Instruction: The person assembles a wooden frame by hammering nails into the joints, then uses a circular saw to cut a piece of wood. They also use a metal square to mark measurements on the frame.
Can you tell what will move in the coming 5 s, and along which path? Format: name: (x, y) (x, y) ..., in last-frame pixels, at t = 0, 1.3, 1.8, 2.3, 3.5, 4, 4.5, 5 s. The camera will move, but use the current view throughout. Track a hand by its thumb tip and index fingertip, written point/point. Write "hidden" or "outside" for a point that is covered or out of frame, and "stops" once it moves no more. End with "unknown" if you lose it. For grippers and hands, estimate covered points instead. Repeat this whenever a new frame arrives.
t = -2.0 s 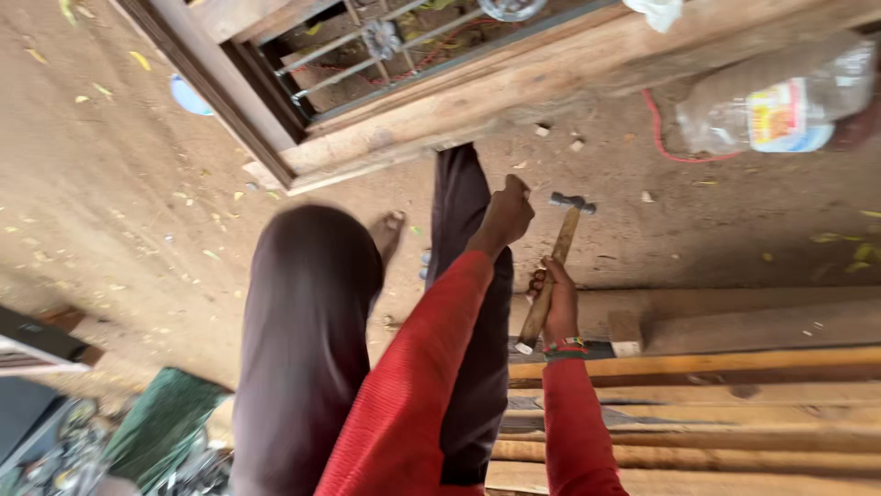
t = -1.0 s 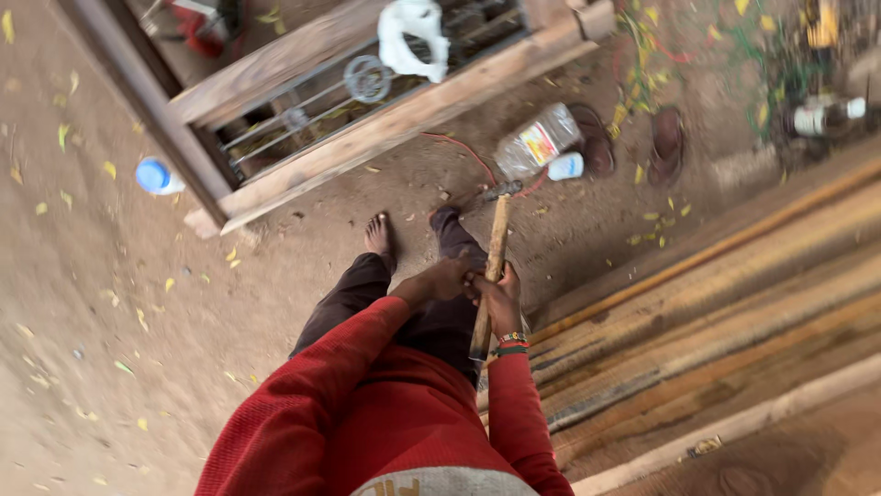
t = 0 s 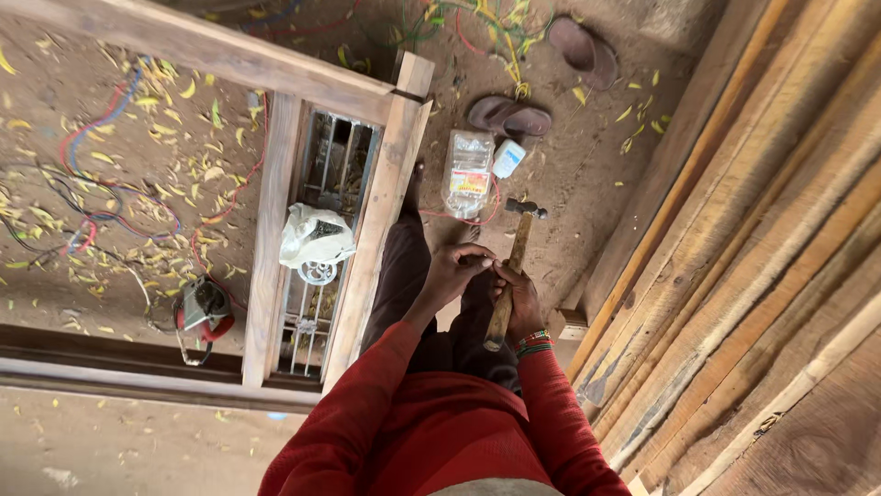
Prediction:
ball-peen hammer with wooden handle: (512, 269) (435, 151) (414, 157) (400, 159) (408, 152) (410, 198) (386, 190) (379, 183)
small metal nail: (487, 262) hidden hidden hidden hidden hidden hidden (377, 147)
left hand: (489, 263)/(491, 259) (376, 171)/(381, 177) (389, 97)/(389, 95) (400, 65)/(401, 62) (398, 68)/(395, 68) (402, 152)/(416, 142) (374, 147)/(378, 146) (373, 146)/(379, 145)
right hand: (500, 262)/(502, 266) (411, 159)/(428, 153) (390, 164)/(410, 161) (373, 165)/(400, 162) (390, 156)/(400, 157) (397, 188)/(399, 195) (374, 182)/(371, 190) (370, 177)/(363, 184)

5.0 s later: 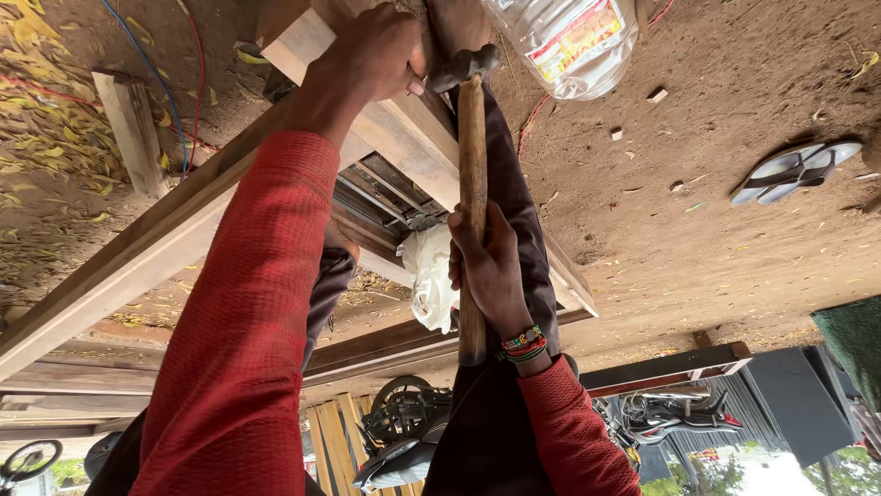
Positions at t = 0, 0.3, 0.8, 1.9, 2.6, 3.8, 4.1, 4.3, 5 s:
small metal nail: (424, 80) (430, 81) (437, 79) (438, 85) (441, 92) stops
left hand: (418, 89)/(425, 71) (418, 87)/(424, 72) (428, 86)/(437, 75) (425, 80)/(439, 78) (423, 95)/(431, 84) (429, 98)/(432, 89) (428, 99)/(431, 91) (430, 103)/(434, 97) (430, 88)/(435, 88)
right hand: (450, 216)/(451, 220) (464, 209)/(462, 215) (467, 210)/(469, 230) (457, 211)/(459, 222) (455, 209)/(456, 219) (453, 217)/(452, 227) stops

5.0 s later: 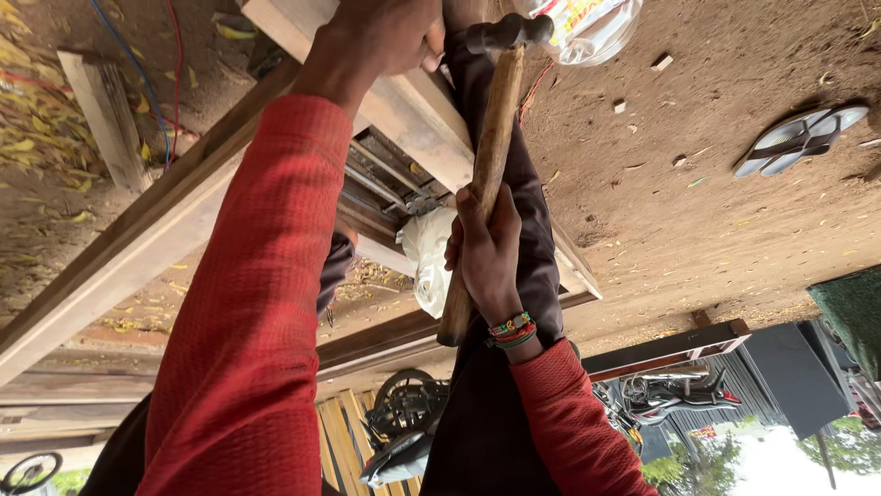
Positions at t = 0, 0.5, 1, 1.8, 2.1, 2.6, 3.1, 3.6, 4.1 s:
ball-peen hammer with wooden handle: (487, 172) (482, 173) (486, 187) (481, 182) (487, 183) (495, 184) (474, 180) (494, 178) (521, 173)
small metal nail: (440, 56) (430, 68) (430, 71) (430, 67) (430, 66) hidden hidden hidden hidden
left hand: (429, 47)/(434, 47) (421, 62)/(422, 60) (415, 73)/(424, 63) (421, 65)/(426, 58) (421, 64)/(427, 59) unknown
right hand: (461, 190)/(463, 202) (459, 193)/(459, 203) (459, 207)/(459, 216) (459, 202)/(456, 213) (464, 206)/(456, 208) (491, 189)/(466, 197) (462, 193)/(460, 210) (482, 196)/(477, 206) (486, 197)/(474, 210)

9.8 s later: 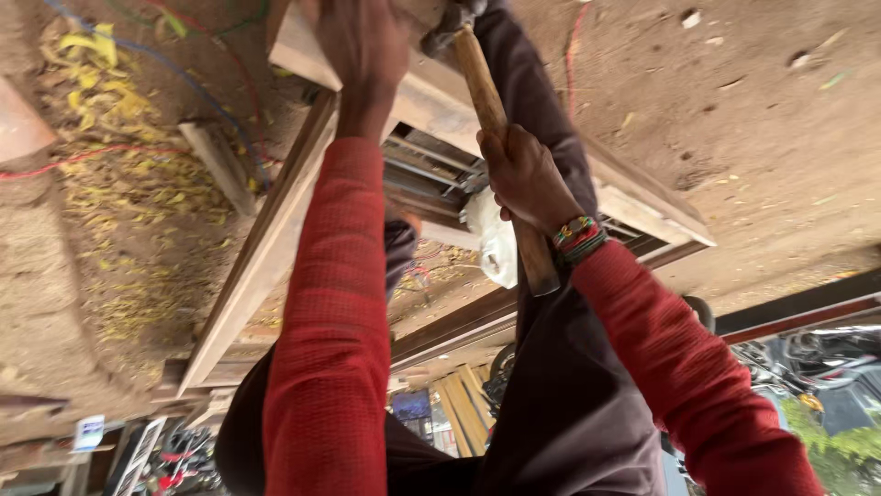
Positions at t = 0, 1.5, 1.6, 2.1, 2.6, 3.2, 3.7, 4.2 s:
ball-peen hammer with wooden handle: (498, 145) (516, 101) (518, 96) (510, 101) (397, 176) (400, 298) (525, 252) (528, 248)
long wooden trim strip: (251, 245) (251, 245) (251, 245) (251, 245) (251, 245) (251, 245) (251, 245) (320, 213)
left hand: (387, 7)/outside (396, 56)/(386, 34) (388, 57)/(383, 44) (390, 67)/outside (369, 191)/(373, 174) (438, 181)/(446, 161) (541, 173)/(538, 163) (540, 171)/(556, 160)
right hand: (483, 141)/(497, 153) (488, 101)/(497, 111) (493, 99)/(502, 109) (502, 103)/(507, 107) (489, 114)/(480, 80) (484, 236)/(442, 222) (570, 171)/(539, 180) (328, 124)/(271, 108)

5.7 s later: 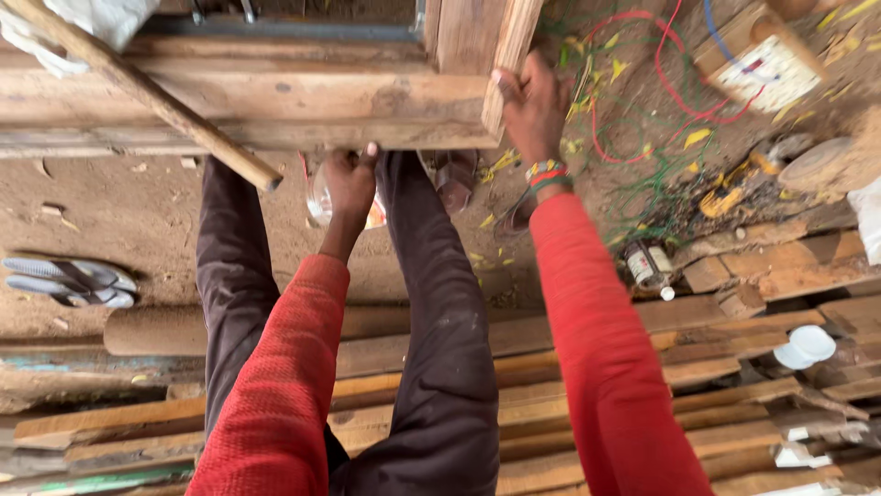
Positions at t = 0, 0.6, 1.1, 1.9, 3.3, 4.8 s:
long wooden trim strip: (515, 48) (515, 58) (512, 57) outside outside outside
left hand: (376, 145)/(371, 158) (372, 137)/(363, 142) (381, 135)/(400, 160) (527, 35)/(434, 24) (538, 5)/outside (459, 158)/(469, 154)
right hand: (492, 70)/(522, 87) (488, 71)/(517, 86) (489, 73)/(515, 73) (483, 72)/(509, 64) (481, 65)/(497, 76) (504, 72)/(541, 40)

